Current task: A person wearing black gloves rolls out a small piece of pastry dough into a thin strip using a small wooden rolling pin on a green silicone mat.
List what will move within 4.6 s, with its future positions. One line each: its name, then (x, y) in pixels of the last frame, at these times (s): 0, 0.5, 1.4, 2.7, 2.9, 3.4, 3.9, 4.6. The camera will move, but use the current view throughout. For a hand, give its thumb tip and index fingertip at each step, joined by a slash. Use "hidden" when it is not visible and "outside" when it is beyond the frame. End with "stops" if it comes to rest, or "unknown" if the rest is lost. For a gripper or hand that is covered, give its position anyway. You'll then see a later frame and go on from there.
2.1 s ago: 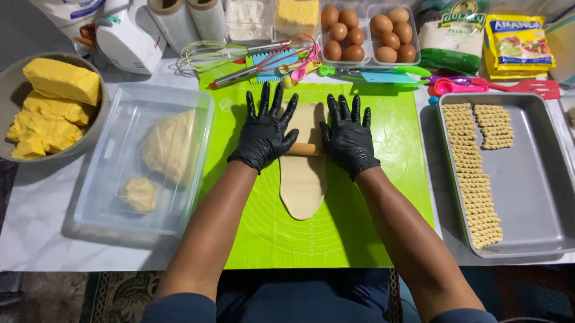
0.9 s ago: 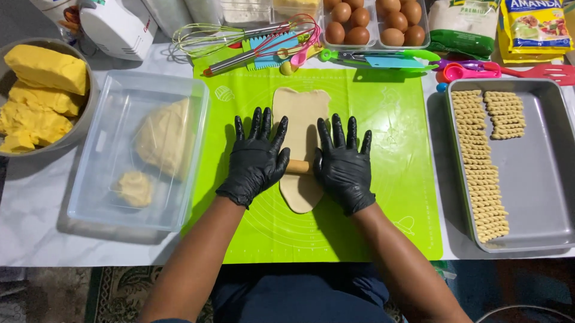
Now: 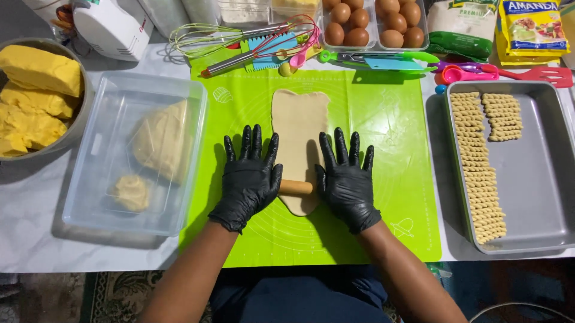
small wooden rolling pin: (296, 188) (292, 199) (286, 216) (298, 110) (302, 116) (310, 132) (312, 139) (316, 154)
left hand: (279, 166)/(278, 135) (276, 187)/(272, 156) (268, 221)/(261, 185) (283, 98)/(277, 87) (288, 108)/(283, 79) (301, 141)/(288, 111) (295, 125)/(286, 97) (303, 135)/(293, 109)
right hand: (318, 167)/(322, 135) (313, 188)/(315, 156) (306, 222)/(317, 190) (313, 83)/(312, 70) (315, 97)/(318, 70) (328, 134)/(328, 103) (333, 108)/(332, 79) (337, 120)/(334, 88)

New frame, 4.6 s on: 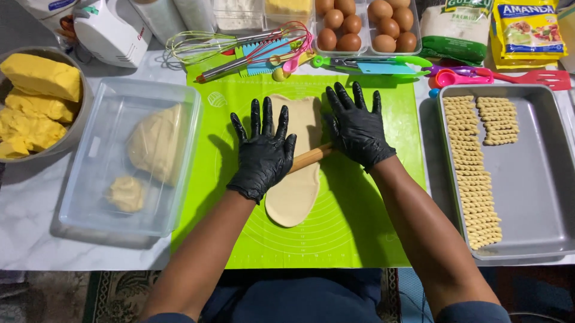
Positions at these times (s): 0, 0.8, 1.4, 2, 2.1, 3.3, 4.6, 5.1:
small wooden rolling pin: (309, 157) (314, 171) (331, 193) (338, 204) (340, 209) (302, 122) (302, 119) (299, 124)
left hand: (295, 138)/(286, 112) (297, 154)/(291, 125) (316, 194)/(313, 161) (323, 214)/(315, 179) (325, 220)/(316, 185) (286, 108)/(276, 80) (292, 112)/(271, 86) (288, 95)/(279, 68)
right hand: (331, 123)/(327, 92) (328, 132)/(329, 101) (354, 173)/(350, 137) (360, 196)/(355, 163) (360, 208)/(353, 178) (322, 111)/(326, 80) (321, 104)/(326, 70) (323, 95)/(325, 59)

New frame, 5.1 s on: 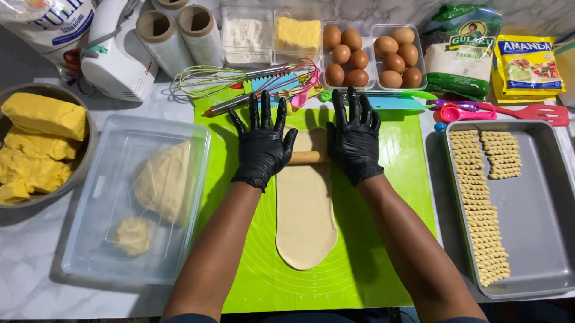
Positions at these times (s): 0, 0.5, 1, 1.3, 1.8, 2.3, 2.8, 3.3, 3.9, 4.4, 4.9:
small wooden rolling pin: (308, 157) (307, 175) (305, 189) (309, 186) (307, 204) (306, 215) (307, 229) (307, 248) (305, 265) (305, 272) (304, 264)
left hand: (299, 130)/(289, 102) (293, 161)/(279, 139) (288, 192)/(281, 165) (293, 152)/(282, 130) (290, 177)/(277, 150) (287, 201)/(276, 172) (287, 199)/(277, 170) (287, 232)/(275, 205) (283, 260)/(271, 227) (281, 274)/(271, 240) (290, 264)/(276, 224)
right hand: (332, 127)/(335, 93) (330, 161)/(334, 130) (327, 191)/(332, 162) (335, 152)/(344, 125) (333, 181)/(340, 151) (331, 204)/(341, 172) (327, 200)/(336, 168) (334, 234)/(337, 202) (330, 262)/(338, 229) (331, 275)/(335, 245) (328, 258)/(338, 223)

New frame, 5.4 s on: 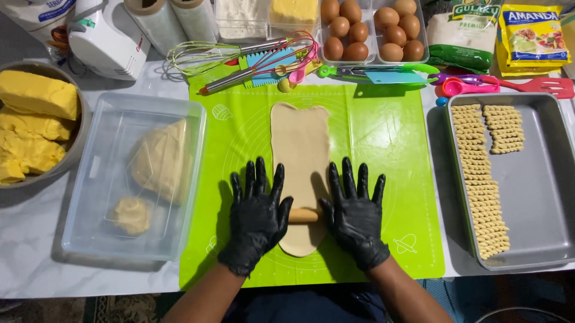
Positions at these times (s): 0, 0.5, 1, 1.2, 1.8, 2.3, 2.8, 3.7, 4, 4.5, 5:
small wooden rolling pin: (305, 215) (308, 197) (307, 170) (306, 167) (305, 142) (302, 140) (300, 110) (298, 115) (302, 136) (303, 186) (308, 219)
left hand: (293, 198)/(285, 163) (293, 191)/(284, 156) (292, 139)/(277, 110) (291, 135)/(277, 104) (294, 105)/(274, 82) (283, 114)/(269, 82) (277, 56)/(252, 21) (271, 69)/(244, 40) (282, 125)/(257, 102) (288, 147)/(268, 114) (292, 200)/(275, 174)
right hand: (319, 199)/(329, 165) (325, 191)/(333, 156) (328, 135)/(336, 104) (331, 129)/(339, 98) (326, 105)/(333, 74) (319, 123)/(326, 88) (328, 61)/(341, 31) (323, 83)/(337, 48) (322, 131)/(335, 97) (323, 137)/(336, 105) (328, 204)/(338, 170)

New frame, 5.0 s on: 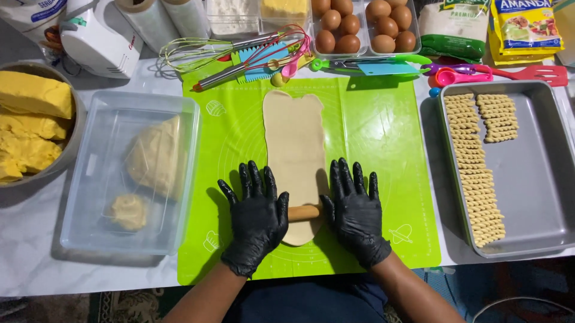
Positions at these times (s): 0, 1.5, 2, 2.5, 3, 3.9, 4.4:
small wooden rolling pin: (304, 213) (306, 199) (307, 186) (310, 163) (305, 142) (306, 125) (299, 106)
left hand: (287, 194)/(270, 170) (293, 168)/(281, 133) (296, 176)/(281, 139) (295, 148)/(278, 111) (295, 110)/(275, 79) (293, 107)/(277, 70) (280, 67)/(262, 37)
right hand: (323, 197)/(332, 163) (331, 167)/(337, 134) (324, 167)/(328, 131) (336, 138)/(339, 106) (326, 103)/(337, 73) (322, 99)/(331, 66) (318, 63)/(328, 30)

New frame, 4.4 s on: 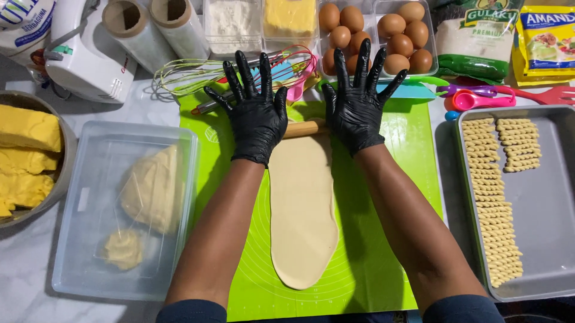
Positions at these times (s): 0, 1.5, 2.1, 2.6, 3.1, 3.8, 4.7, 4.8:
small wooden rolling pin: (305, 128) (295, 115) (315, 119) (408, 158) (303, 139) (224, 169) (212, 180) (207, 178)
left hand: (284, 88)/(265, 55) (274, 105)/(246, 71) (251, 130)/(249, 118) (267, 117)/(257, 105) (278, 144)/(272, 112) (231, 189)/(221, 185) (243, 210)/(234, 190) (234, 208)/(222, 192)
right hand: (325, 84)/(337, 49) (323, 116)/(314, 106) (342, 132)/(346, 118) (409, 185)/(423, 183) (341, 138)/(334, 132) (300, 118)/(300, 103) (286, 119)/(290, 112) (283, 124)/(290, 109)

